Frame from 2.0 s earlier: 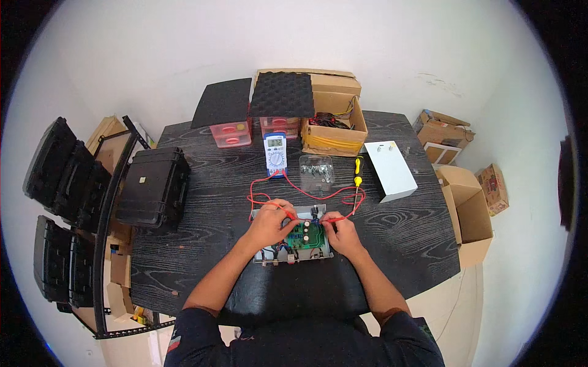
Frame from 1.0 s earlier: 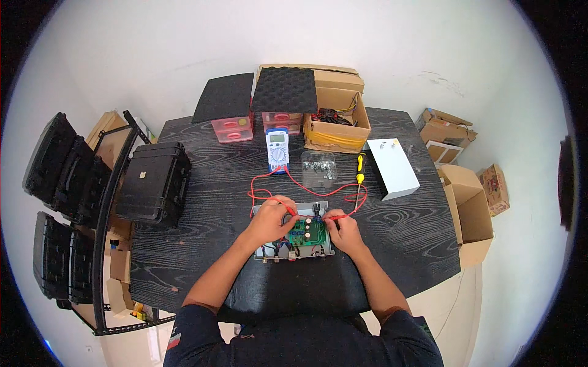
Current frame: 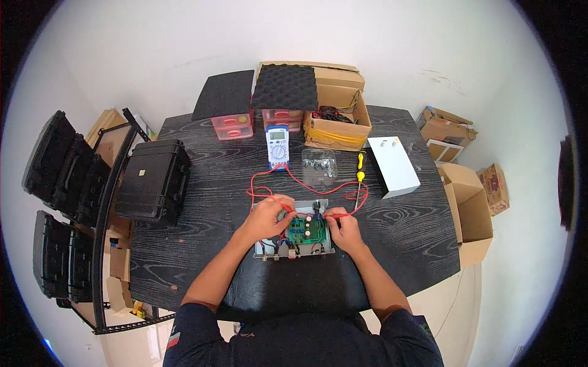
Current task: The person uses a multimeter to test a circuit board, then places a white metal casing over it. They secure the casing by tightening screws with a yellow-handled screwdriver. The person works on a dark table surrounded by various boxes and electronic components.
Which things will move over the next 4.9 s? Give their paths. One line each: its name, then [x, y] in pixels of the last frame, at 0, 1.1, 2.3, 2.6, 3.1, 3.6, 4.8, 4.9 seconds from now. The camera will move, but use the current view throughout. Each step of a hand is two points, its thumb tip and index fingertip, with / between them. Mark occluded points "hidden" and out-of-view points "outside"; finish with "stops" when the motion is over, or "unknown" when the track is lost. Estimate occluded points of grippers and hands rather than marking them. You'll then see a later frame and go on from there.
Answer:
red multimeter probe: [336, 216] [336, 216] [335, 216] [335, 215] [335, 215] [313, 231] stops
right hand: [327, 218]/[327, 215] [325, 219]/[325, 215] [325, 218]/[326, 215] [326, 218]/[326, 215] [326, 218]/[327, 214] [305, 234]/[304, 227] stops

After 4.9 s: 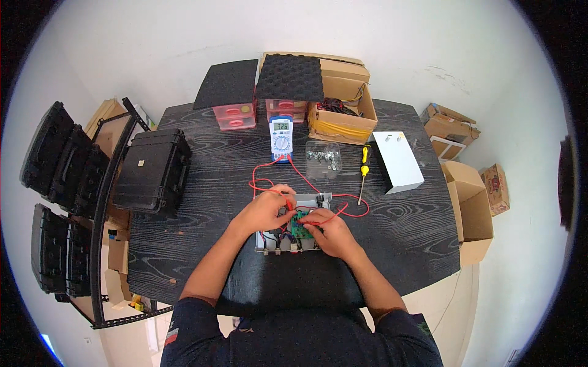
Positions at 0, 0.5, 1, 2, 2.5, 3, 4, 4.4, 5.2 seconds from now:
red multimeter probe: [312, 224] [313, 223] [313, 223] [315, 223] [316, 223] [318, 224] [321, 227] [315, 235] [311, 236]
right hand: [307, 227]/[303, 221] [308, 226]/[306, 221] [308, 226]/[306, 221] [310, 226]/[307, 221] [310, 226]/[308, 221] [311, 227]/[310, 221] [313, 230]/[312, 223] [310, 237]/[308, 232] [308, 239]/[305, 234]

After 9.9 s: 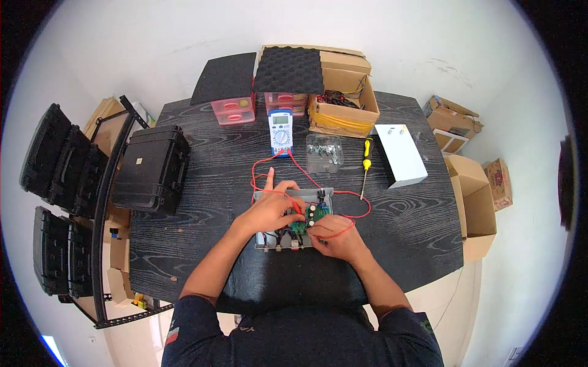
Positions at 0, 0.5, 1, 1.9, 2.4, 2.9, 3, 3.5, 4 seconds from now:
red multimeter probe: [296, 206] [295, 206] [261, 165] [262, 172] stops
red multimeter probe: [319, 237] [319, 235] [350, 163] [341, 159] stops
white metal casing cover: [401, 154] [401, 154] [401, 154] [399, 150] [407, 147] [319, 224] [318, 224] [295, 196] [302, 197]
left hand: [301, 220]/[302, 214] [301, 218]/[303, 210] [265, 170]/[267, 160] [253, 167]/[259, 158] [256, 178]/[261, 163] [285, 217]/[283, 187] [279, 221]/[283, 201] [250, 197]/[251, 181] [258, 201]/[258, 185]
right hand: [313, 237]/[313, 234] [313, 235]/[312, 231] [347, 155]/[347, 157] [384, 163]/[408, 146] [396, 170]/[418, 149] [361, 252]/[335, 201] [357, 245]/[330, 201] [341, 210]/[344, 174] [337, 199]/[336, 181]

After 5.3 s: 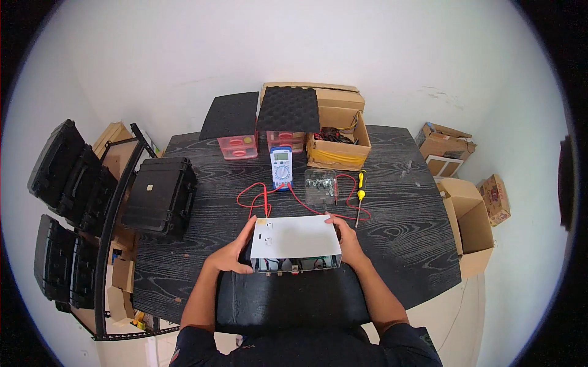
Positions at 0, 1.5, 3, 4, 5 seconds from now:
white metal casing cover: [295, 238] [296, 244] [301, 217] stops
metal chassis with green circuit board: [296, 263] hidden [306, 253] [299, 260] [299, 259]
left hand: [257, 270]/[255, 216] [260, 284]/[261, 220] [300, 258]/[286, 197] [305, 251]/[324, 215] [303, 257]/[315, 193]
right hand: [320, 245]/[326, 220] [338, 275]/[325, 220] [308, 257]/[313, 229] [320, 179]/[319, 179] [313, 246]/[309, 239]

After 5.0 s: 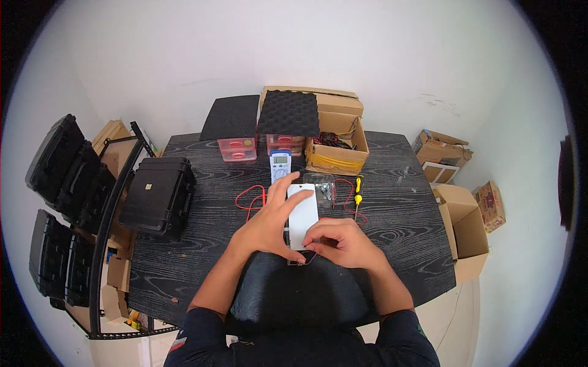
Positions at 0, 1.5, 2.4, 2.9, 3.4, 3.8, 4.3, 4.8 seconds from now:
left hand: [299, 259]/[313, 196] [302, 268]/[324, 222] stops
right hand: [311, 248]/[306, 241] [305, 256]/[308, 243] [300, 254]/[312, 245] [321, 183]/[323, 181] [320, 190]/[319, 190] [311, 179]/[312, 177] [303, 184]/[300, 181] [306, 184]/[303, 182]

